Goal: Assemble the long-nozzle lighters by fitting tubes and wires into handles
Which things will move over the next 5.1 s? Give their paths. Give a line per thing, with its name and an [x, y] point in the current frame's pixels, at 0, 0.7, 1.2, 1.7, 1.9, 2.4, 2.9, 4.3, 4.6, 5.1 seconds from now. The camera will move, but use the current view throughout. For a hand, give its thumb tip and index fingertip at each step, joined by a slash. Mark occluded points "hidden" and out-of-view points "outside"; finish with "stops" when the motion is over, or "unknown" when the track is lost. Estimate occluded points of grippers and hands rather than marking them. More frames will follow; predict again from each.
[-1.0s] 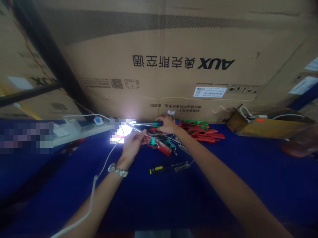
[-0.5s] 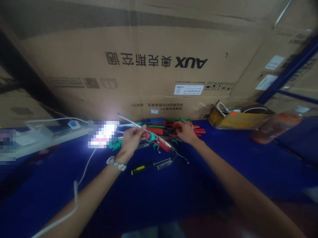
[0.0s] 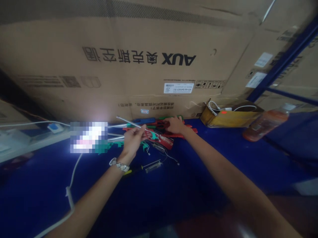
red lighter body with long metal nozzle: [152, 134] [148, 136] [126, 138] [125, 139] [127, 139] [130, 139] [130, 139] [123, 137] [123, 138] [119, 139]
red lighter handle half shell: [170, 122] [166, 124] [140, 133] [136, 140] [137, 140] [137, 140] [137, 141] [132, 140] [132, 141] [127, 144]
left hand: [148, 125]/[146, 131] [144, 125]/[142, 132] [124, 129]/[124, 137] [119, 129]/[120, 137] [121, 131]/[121, 137] [122, 131]/[122, 135] [123, 131]/[124, 137] [115, 133]/[119, 129] [116, 131]/[121, 128] [112, 128]/[117, 129]
right hand: [166, 129]/[162, 123] [162, 123]/[162, 124] [136, 140]/[138, 128] [133, 149]/[135, 136] [133, 147]/[135, 136] [135, 146]/[135, 135] [137, 146]/[136, 135] [137, 146]/[139, 145] [136, 147]/[137, 144] [130, 149]/[131, 148]

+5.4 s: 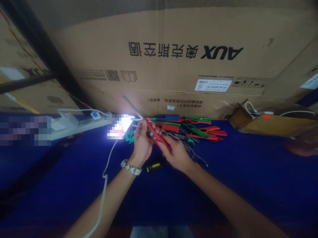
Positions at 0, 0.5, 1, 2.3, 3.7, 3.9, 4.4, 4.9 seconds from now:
red lighter body with long metal nozzle: [151, 131] [143, 134] [147, 132] [143, 130] [147, 129] stops
red lighter handle half shell: [158, 137] [148, 144] [156, 139] [159, 151] [157, 155] stops
left hand: [148, 119]/[150, 121] [137, 119]/[142, 124] [143, 119]/[143, 125] [137, 117]/[135, 121] [138, 117]/[138, 121] stops
right hand: [159, 143]/[158, 140] [155, 150]/[152, 146] [159, 148]/[158, 134] [164, 155]/[163, 147] [158, 136]/[157, 134] [159, 136]/[158, 137] [157, 136]/[159, 135] [159, 136]/[159, 132]

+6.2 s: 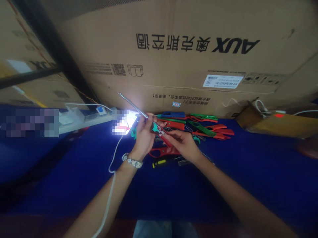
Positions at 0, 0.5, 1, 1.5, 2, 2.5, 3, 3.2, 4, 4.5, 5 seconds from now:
red lighter body with long metal nozzle: [157, 128] [156, 127] [155, 128] [159, 128] [160, 127] [152, 125] [152, 124] [152, 124] [158, 128] stops
red lighter handle half shell: [165, 151] [165, 151] [165, 151] [165, 151] [165, 151] [163, 151] [166, 150] [168, 150] [179, 131] [176, 138] [175, 137]
left hand: [154, 115]/[152, 117] [150, 115]/[148, 118] [149, 114]/[148, 118] [155, 115]/[158, 117] [169, 131]/[163, 121] [160, 125]/[151, 118] [159, 123]/[148, 118] [159, 124]/[148, 118] [167, 127]/[157, 122] [166, 130]/[157, 123] [168, 130]/[158, 124]
right hand: [165, 137]/[163, 137] [168, 135]/[164, 135] [166, 133]/[169, 135] [167, 133]/[166, 140] [168, 133]/[164, 136] [166, 149]/[166, 143] [166, 154]/[164, 147] [169, 149]/[167, 147] [175, 121]/[172, 120] [167, 139]/[167, 125] [171, 134]/[168, 124]

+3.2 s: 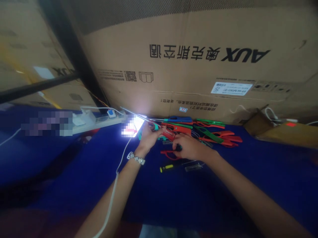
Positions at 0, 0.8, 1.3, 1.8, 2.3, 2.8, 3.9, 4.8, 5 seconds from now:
red lighter body with long metal nozzle: [160, 128] [166, 132] [166, 133] [167, 133] [167, 134] [168, 133] [165, 133] stops
red lighter handle half shell: [175, 154] [187, 136] [185, 143] [184, 142] [184, 142] [177, 134] [172, 133] stops
left hand: [167, 128]/[156, 122] [175, 132]/[165, 127] [174, 135]/[164, 128] [175, 135]/[165, 128] [175, 134]/[165, 128] [178, 141]/[169, 128] [169, 125]/[174, 126] [163, 122]/[170, 128] [163, 123]/[167, 127]
right hand: [175, 153]/[174, 152] [183, 126]/[180, 125] [175, 144]/[175, 130] [179, 138]/[176, 128] [180, 136]/[177, 129] [174, 138]/[173, 127] [173, 142]/[165, 130] [171, 142]/[171, 133] [172, 140]/[169, 136]

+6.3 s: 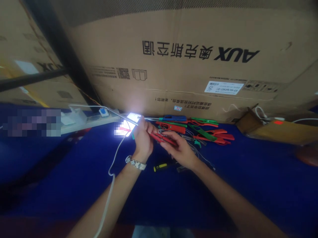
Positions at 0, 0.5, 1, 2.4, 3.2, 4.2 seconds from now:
red lighter body with long metal nozzle: [152, 134] [151, 133] [148, 132] [147, 135] [150, 133] [159, 129]
left hand: [141, 111]/[146, 130] [142, 115]/[148, 128] [132, 111]/[140, 129] [131, 118]/[140, 130] [137, 113]/[148, 128] [165, 120]/[164, 125]
right hand: [162, 145]/[160, 135] [163, 144]/[160, 134] [164, 143]/[162, 136] [163, 144]/[162, 140] [162, 146]/[158, 140] [164, 138]/[161, 143]

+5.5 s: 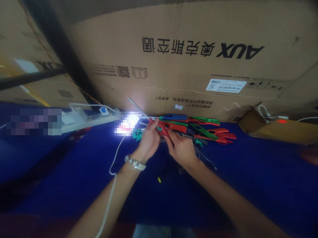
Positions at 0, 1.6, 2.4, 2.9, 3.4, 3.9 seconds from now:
red lighter handle half shell: [165, 134] [168, 136] [166, 132] [168, 141] [169, 135] [165, 136]
left hand: [160, 118]/[162, 119] [169, 126]/[166, 123] [156, 116]/[164, 123] [160, 117]/[166, 123] [160, 118]/[166, 122] [154, 121]/[159, 125]
right hand: [166, 136]/[165, 130] [171, 135]/[169, 141] [166, 137]/[163, 142] [169, 134]/[163, 147] [165, 141]/[167, 133] [164, 141]/[163, 139]

